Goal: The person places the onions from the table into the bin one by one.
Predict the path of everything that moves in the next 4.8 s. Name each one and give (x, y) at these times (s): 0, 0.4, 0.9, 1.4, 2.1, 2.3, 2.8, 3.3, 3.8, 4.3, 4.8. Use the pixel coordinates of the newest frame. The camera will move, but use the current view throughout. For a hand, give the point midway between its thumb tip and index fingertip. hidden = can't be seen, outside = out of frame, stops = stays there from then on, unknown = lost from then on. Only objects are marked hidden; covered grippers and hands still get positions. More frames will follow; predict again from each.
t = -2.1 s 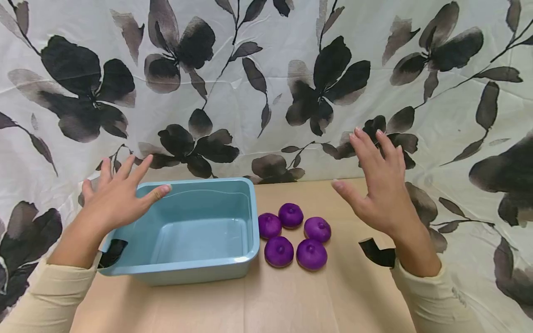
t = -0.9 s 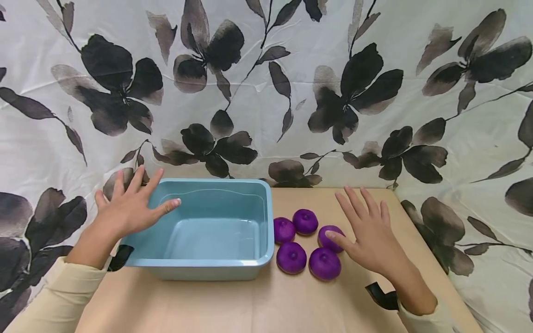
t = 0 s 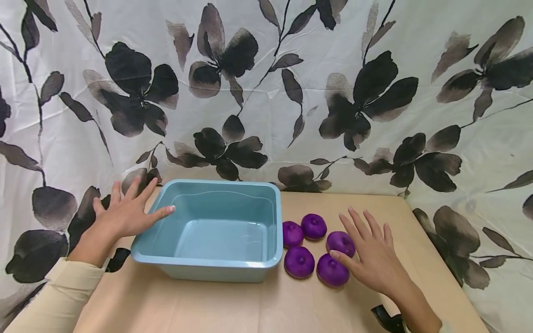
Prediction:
purple onion: (332, 270) (332, 270) (332, 270) (332, 270) (333, 267) (332, 266) (331, 269) (330, 271) (330, 268) (319, 258) (309, 246)
left hand: (170, 192) (164, 199) (157, 203) (157, 210) (163, 216) stops
right hand: (342, 233) (338, 241) (336, 252) (333, 263) (338, 266) (337, 266) (334, 267) (334, 268) (334, 267) (323, 257) (311, 246)

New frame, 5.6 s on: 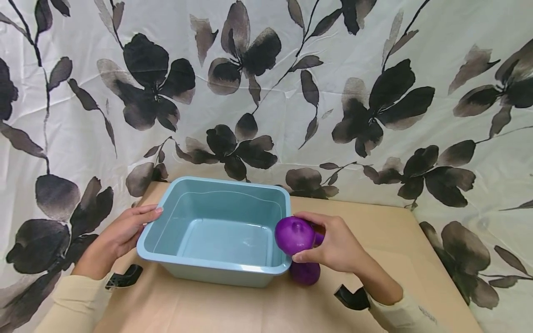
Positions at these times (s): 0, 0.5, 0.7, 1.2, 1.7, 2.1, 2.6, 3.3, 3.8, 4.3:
purple onion: (295, 236) (274, 225) (268, 221) (249, 210) (229, 204) (216, 199) (206, 200) (198, 203) (196, 206) (196, 211)
right hand: (298, 236) (278, 225) (271, 222) (251, 210) (231, 205) (220, 200) (210, 200) (203, 204) (201, 206) (201, 210)

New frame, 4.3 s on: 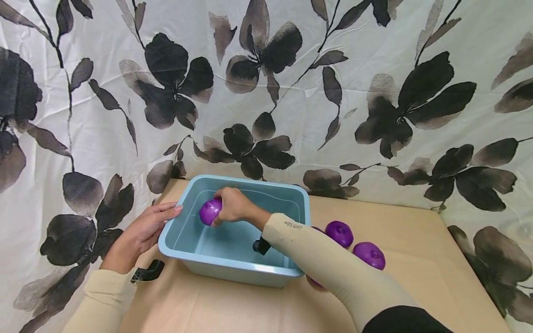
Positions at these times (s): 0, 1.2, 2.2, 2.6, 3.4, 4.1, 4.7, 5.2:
purple onion: (212, 212) (214, 220) stops
right hand: (217, 211) (220, 221) (221, 216) (222, 212) (267, 206) (332, 218) (382, 248) (378, 255)

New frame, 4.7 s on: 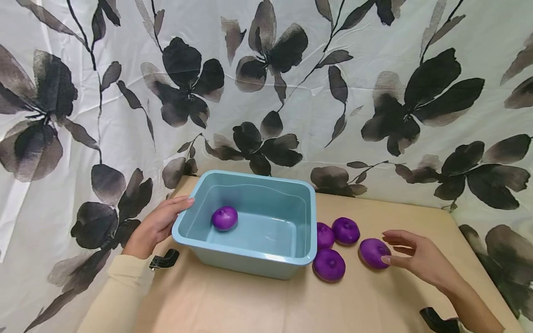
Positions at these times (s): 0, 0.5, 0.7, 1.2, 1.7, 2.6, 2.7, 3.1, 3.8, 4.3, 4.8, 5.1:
purple onion: (375, 253) (375, 253) (374, 253) (372, 253) (366, 249) (340, 238) (335, 236) (316, 230) (282, 219) (259, 212) (234, 213) (221, 214)
right hand: (388, 245) (384, 253) (380, 253) (377, 252) (371, 249) (344, 238) (339, 237) (321, 231) (287, 218) (263, 214) (238, 214) (226, 214)

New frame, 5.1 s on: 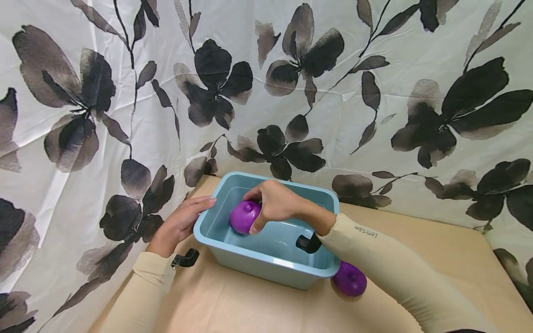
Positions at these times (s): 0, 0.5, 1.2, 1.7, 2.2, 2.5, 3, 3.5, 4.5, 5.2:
purple onion: (247, 217) (236, 220) (232, 230) (230, 234) (232, 236) (240, 243) stops
right hand: (251, 217) (240, 221) (236, 232) (237, 235) (239, 235) (238, 230) (277, 204) (353, 201) (374, 243) (378, 242)

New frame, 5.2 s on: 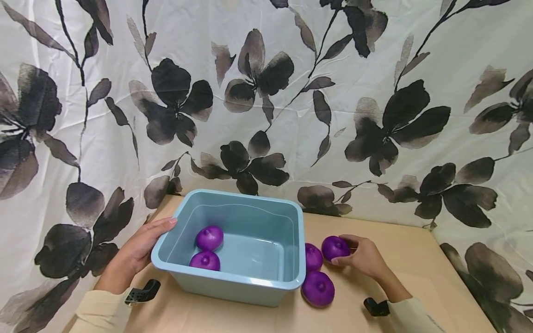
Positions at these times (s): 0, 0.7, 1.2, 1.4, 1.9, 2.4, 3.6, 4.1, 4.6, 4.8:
purple onion: (336, 249) (337, 236) (326, 229) (320, 227) (302, 224) (279, 220) (241, 216) (233, 223) (232, 227) (230, 230)
right hand: (340, 249) (343, 236) (333, 228) (327, 226) (308, 224) (286, 219) (246, 216) (238, 224) (236, 231) (234, 232)

